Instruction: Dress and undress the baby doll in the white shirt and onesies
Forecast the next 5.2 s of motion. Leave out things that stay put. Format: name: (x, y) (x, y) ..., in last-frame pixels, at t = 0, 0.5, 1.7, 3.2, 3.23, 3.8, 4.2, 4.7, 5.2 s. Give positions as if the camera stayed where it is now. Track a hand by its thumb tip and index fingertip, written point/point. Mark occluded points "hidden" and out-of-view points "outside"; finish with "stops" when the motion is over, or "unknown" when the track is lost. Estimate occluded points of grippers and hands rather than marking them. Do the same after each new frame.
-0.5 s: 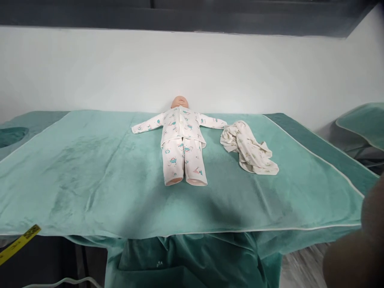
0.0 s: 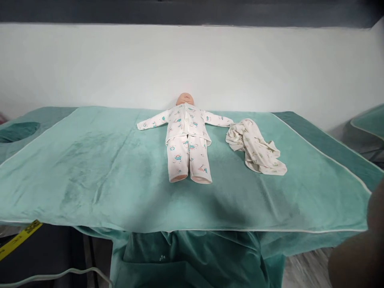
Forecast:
white shirt with teal print: (187, 122) (187, 122) (188, 132) (187, 132) (187, 132) (188, 130) (189, 128) (189, 125) (188, 124)

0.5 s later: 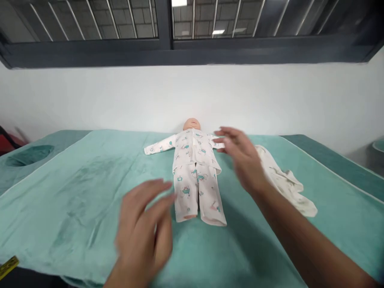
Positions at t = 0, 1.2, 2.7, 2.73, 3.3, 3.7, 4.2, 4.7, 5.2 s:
white shirt with teal print: (194, 150) (196, 157) (195, 158) (195, 158) (197, 155) (198, 153) stops
left hand: (170, 186)/(177, 177) (188, 133)/(194, 129) (190, 140)/(197, 135) (190, 140)/(197, 135) (191, 140)/(197, 137) (191, 142)/(198, 138) (194, 145)/(198, 146) (193, 140)/(195, 143) (193, 141)/(197, 142)
right hand: (226, 139)/(221, 130) (194, 133)/(196, 133) (195, 141)/(197, 143) (196, 140)/(198, 143) (199, 137)/(199, 141) (203, 135)/(203, 140) (199, 147)/(203, 150) (201, 144)/(204, 149) (202, 141)/(200, 147)

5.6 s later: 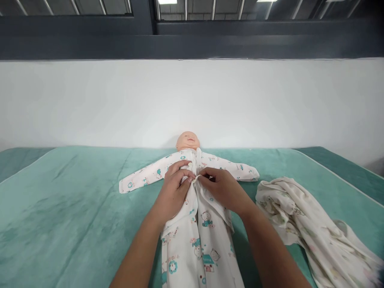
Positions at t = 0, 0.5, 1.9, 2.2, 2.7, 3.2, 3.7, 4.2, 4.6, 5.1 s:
baby doll: (188, 142) (188, 142) (186, 144) (185, 143) (202, 142) (207, 140) (194, 143) (194, 147) stops
white shirt with teal print: (195, 186) (232, 184) (225, 173) (226, 172) (162, 197) (164, 200) (156, 198) (156, 199) (232, 191) (232, 190)
left hand: (188, 176)/(195, 180) (129, 165)/(129, 163) (160, 173)/(160, 159) (160, 171)/(160, 161) (149, 174)/(155, 161) (156, 171)/(158, 164) (143, 174)/(146, 174) (142, 175)/(144, 175) (148, 177)/(154, 166) (221, 173)/(215, 170)
right hand: (202, 177)/(203, 186) (274, 169)/(274, 176) (172, 169)/(168, 163) (163, 169)/(163, 171) (174, 164)/(173, 158) (178, 161)/(176, 157) (185, 157)/(180, 157) (226, 167)/(218, 160) (228, 163)/(225, 163) (228, 162)/(225, 161)

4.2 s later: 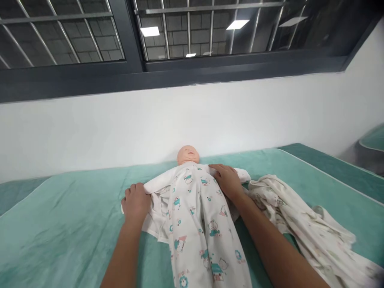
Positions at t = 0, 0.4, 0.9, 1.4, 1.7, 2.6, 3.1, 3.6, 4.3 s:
baby doll: (188, 158) (188, 158) (188, 157) (186, 157) (180, 154) (178, 159) (182, 188) stops
white shirt with teal print: (158, 212) (227, 194) (225, 193) (226, 194) (220, 191) (222, 197) (220, 196) (224, 202) (224, 202)
white pants with teal print: (201, 224) (201, 224) (201, 224) (201, 224) (201, 224) (201, 224) (201, 224) (188, 223) (195, 279)
left hand: (143, 191)/(144, 190) (148, 191)/(153, 180) (214, 178)/(209, 176) (212, 179)/(212, 176) (207, 176)/(206, 168) (209, 171)/(206, 166) (174, 180)/(172, 175) (175, 196)/(168, 183) (173, 232)/(172, 210)
right hand: (219, 173)/(211, 167) (220, 169)/(218, 169) (220, 168)/(217, 167) (221, 168)/(218, 167) (227, 167)/(221, 161) (236, 160)/(235, 157) (228, 160)/(224, 158) (192, 176)/(192, 173) (208, 215)/(211, 208)

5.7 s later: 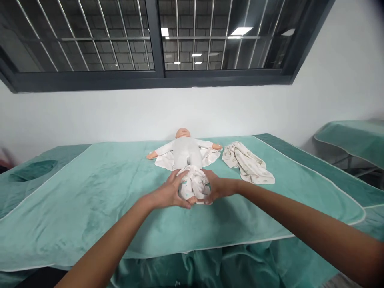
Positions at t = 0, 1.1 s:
white pants with teal print: (193, 184) (188, 176)
left hand: (190, 206)/(187, 170) (174, 158)/(183, 151)
right hand: (204, 207)/(197, 171) (201, 152)/(199, 161)

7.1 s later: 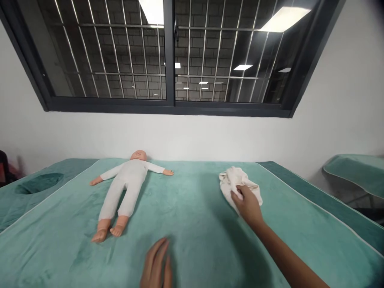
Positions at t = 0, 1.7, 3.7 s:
cream baby shirt: (241, 186) (262, 203) hidden
cream baby pants: (228, 182) (196, 231) (280, 218)
left hand: (168, 257)/(170, 242) (197, 216)/(193, 206) unknown
right hand: (232, 193)/(233, 189) (272, 190)/(264, 192) (197, 212)/(187, 200)

